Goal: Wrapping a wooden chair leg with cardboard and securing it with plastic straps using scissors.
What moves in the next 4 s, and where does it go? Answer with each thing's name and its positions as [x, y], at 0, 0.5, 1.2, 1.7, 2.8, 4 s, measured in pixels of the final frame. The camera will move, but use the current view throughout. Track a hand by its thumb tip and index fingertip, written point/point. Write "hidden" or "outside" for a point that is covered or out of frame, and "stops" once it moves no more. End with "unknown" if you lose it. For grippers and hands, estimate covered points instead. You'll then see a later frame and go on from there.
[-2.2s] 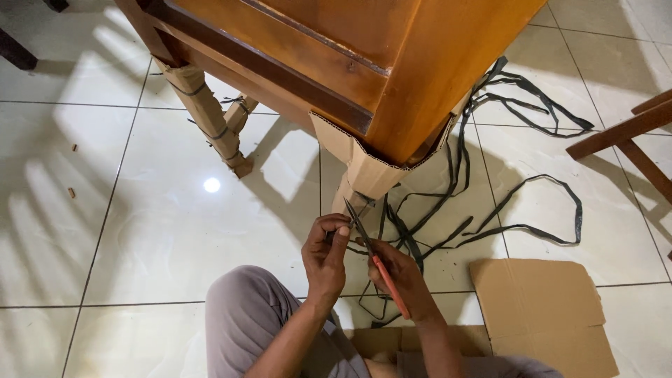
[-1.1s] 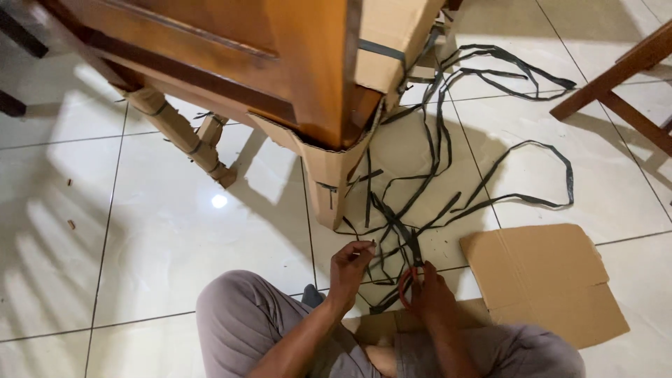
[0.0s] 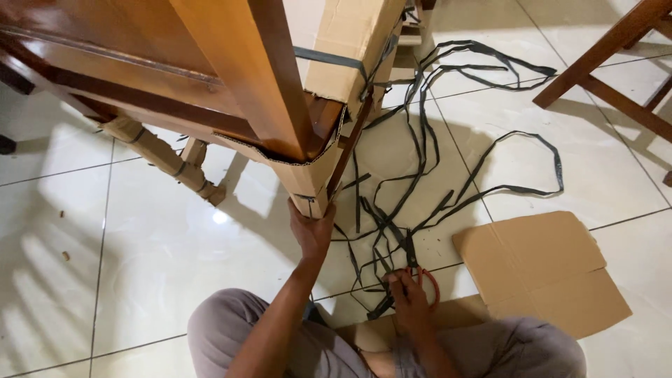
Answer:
short black plastic strap: [385, 277] [371, 232] [297, 181] [288, 206] [320, 236] [318, 239]
left hand: [332, 206]/[308, 197] [331, 204]/[306, 189] [296, 211]/[292, 184] [287, 202]/[298, 193] [319, 251]/[319, 243] [320, 259]/[325, 248]
right hand: [392, 277]/[384, 284] [376, 247]/[373, 243] [337, 200]/[336, 200] [337, 201]/[332, 203] [329, 247]/[326, 235] [312, 236]/[317, 235]

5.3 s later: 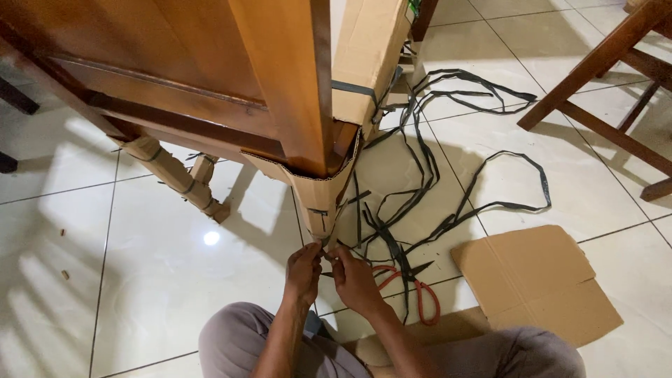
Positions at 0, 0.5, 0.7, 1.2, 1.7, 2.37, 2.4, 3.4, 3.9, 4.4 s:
short black plastic strap: [327, 253] [329, 253] [329, 253] [323, 243] [319, 247] [328, 250] [328, 249] [328, 237] [334, 247] [335, 245]
left hand: [318, 240]/[318, 254] [321, 242]/[322, 251] [321, 244]/[323, 250] [320, 245]/[323, 248] [322, 251]/[323, 251] [324, 249]/[331, 255] [324, 249]/[330, 255] [315, 238]/[316, 253] [305, 235]/[312, 249] [305, 230]/[307, 246]
right hand: [336, 263]/[328, 257] [341, 260]/[332, 254] [344, 257]/[336, 253] [326, 242]/[336, 238] [316, 236]/[329, 228] [335, 241]/[337, 245] [336, 241]/[338, 245] [345, 214]/[344, 222] [343, 209]/[339, 219] [342, 206]/[337, 215]

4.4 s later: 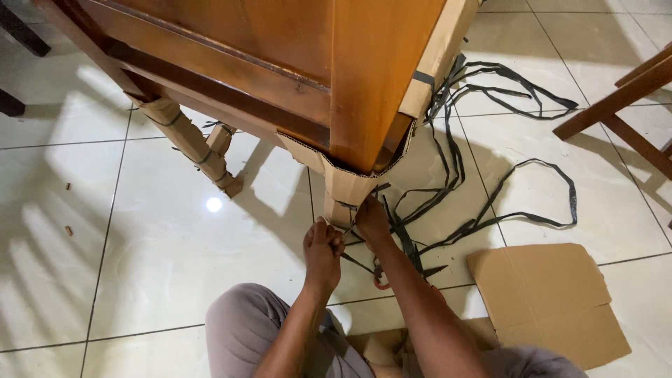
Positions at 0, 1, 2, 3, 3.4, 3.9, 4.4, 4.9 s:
short black plastic strap: [348, 238] [336, 239] [334, 252] [339, 242] [339, 236] stops
left hand: [319, 219]/[319, 237] [317, 218]/[318, 232] [314, 236]/[317, 243] [343, 239]/[344, 237] [342, 242]/[343, 241] [337, 249]/[339, 248] [336, 254]/[342, 246] [335, 239]/[342, 245]
right hand: [359, 197]/[352, 205] [351, 232]/[347, 242] [350, 240]/[344, 247] [343, 248]/[342, 254] [342, 238]/[345, 236] [338, 236]/[344, 238] [346, 239]/[341, 237] [345, 239]/[338, 236]

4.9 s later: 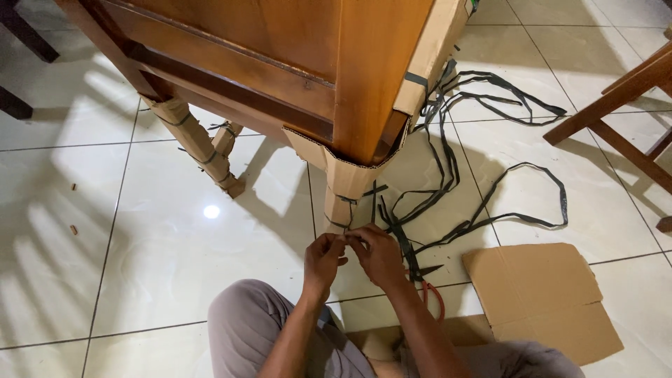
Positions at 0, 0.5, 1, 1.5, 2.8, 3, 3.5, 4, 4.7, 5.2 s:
right hand: [350, 236]/[344, 232] [350, 236]/[351, 236] [357, 242]/[350, 240] [355, 236]/[347, 234] [352, 232]/[349, 230] [353, 232]/[349, 232] [352, 231]/[350, 232] [358, 236]/[359, 241] [365, 242]/[357, 246] [365, 253]/[355, 248]

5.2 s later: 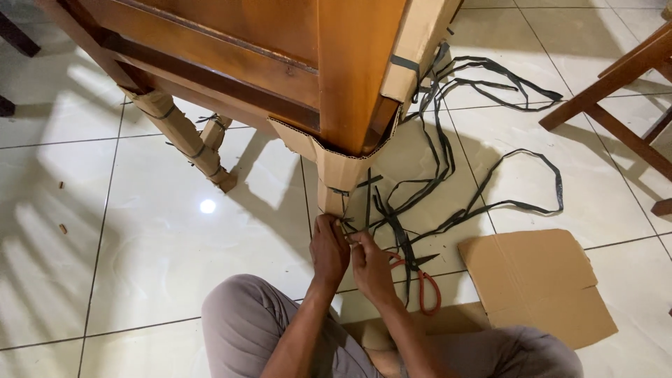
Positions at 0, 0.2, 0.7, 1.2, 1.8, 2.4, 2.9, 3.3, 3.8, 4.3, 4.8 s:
red-handled scissors: [414, 265] [414, 265] [414, 265] [416, 263] [413, 264] [428, 256] [411, 258] [391, 281] [389, 279] [406, 274] [390, 274]
short black plastic strap: [348, 229] [353, 233] [361, 260] [360, 234] [365, 236] [372, 242] [366, 247] [366, 247] [366, 247] [362, 250] [354, 243]
left hand: [335, 222]/[335, 225] [335, 224]/[336, 227] [344, 233]/[346, 236] [345, 239]/[348, 243] [351, 244]/[355, 247] [360, 252]/[366, 255] [394, 284]/[392, 273] [366, 250]/[377, 249] [370, 254]/[379, 262] [360, 266]/[367, 258] [341, 246]/[346, 252]
right hand: [357, 246]/[348, 241] [358, 253]/[348, 249] [373, 275]/[369, 270] [418, 294]/[430, 280] [419, 294]/[423, 290] [440, 284]/[442, 276] [419, 281]/[420, 272] [405, 277]/[405, 275] [389, 307]/[397, 274] [400, 287]/[405, 276] [394, 286]/[391, 293]

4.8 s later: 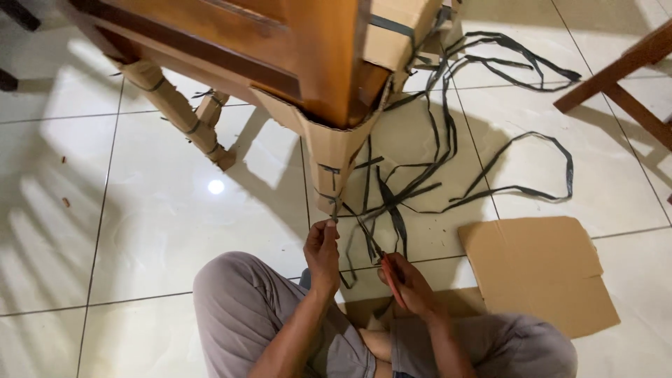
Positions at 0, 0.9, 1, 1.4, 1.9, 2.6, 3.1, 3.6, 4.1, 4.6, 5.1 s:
red-handled scissors: [380, 255] [358, 235] [358, 236] [364, 242] [408, 246] stops
short black plastic strap: [334, 220] [314, 221] [315, 220] [321, 226] [362, 236] [378, 257] [371, 240] [356, 202] [339, 223] stops
left hand: [331, 226]/[336, 232] [326, 224]/[331, 223] [327, 224]/[332, 223] [328, 228]/[334, 225] [362, 237]/[362, 239] [346, 225]/[322, 215] [344, 197]/[323, 183] [343, 193]/[324, 185] [328, 200]/[319, 181] stops
right hand: [383, 267]/[381, 274] [363, 251]/[356, 246] [364, 250]/[357, 245] [374, 259]/[370, 249] [414, 260]/[421, 250] [388, 258]/[378, 257] [377, 254]/[371, 248] [361, 207]/[356, 196] [320, 202]/[338, 179] [330, 197]/[332, 193] [328, 200]/[340, 173]

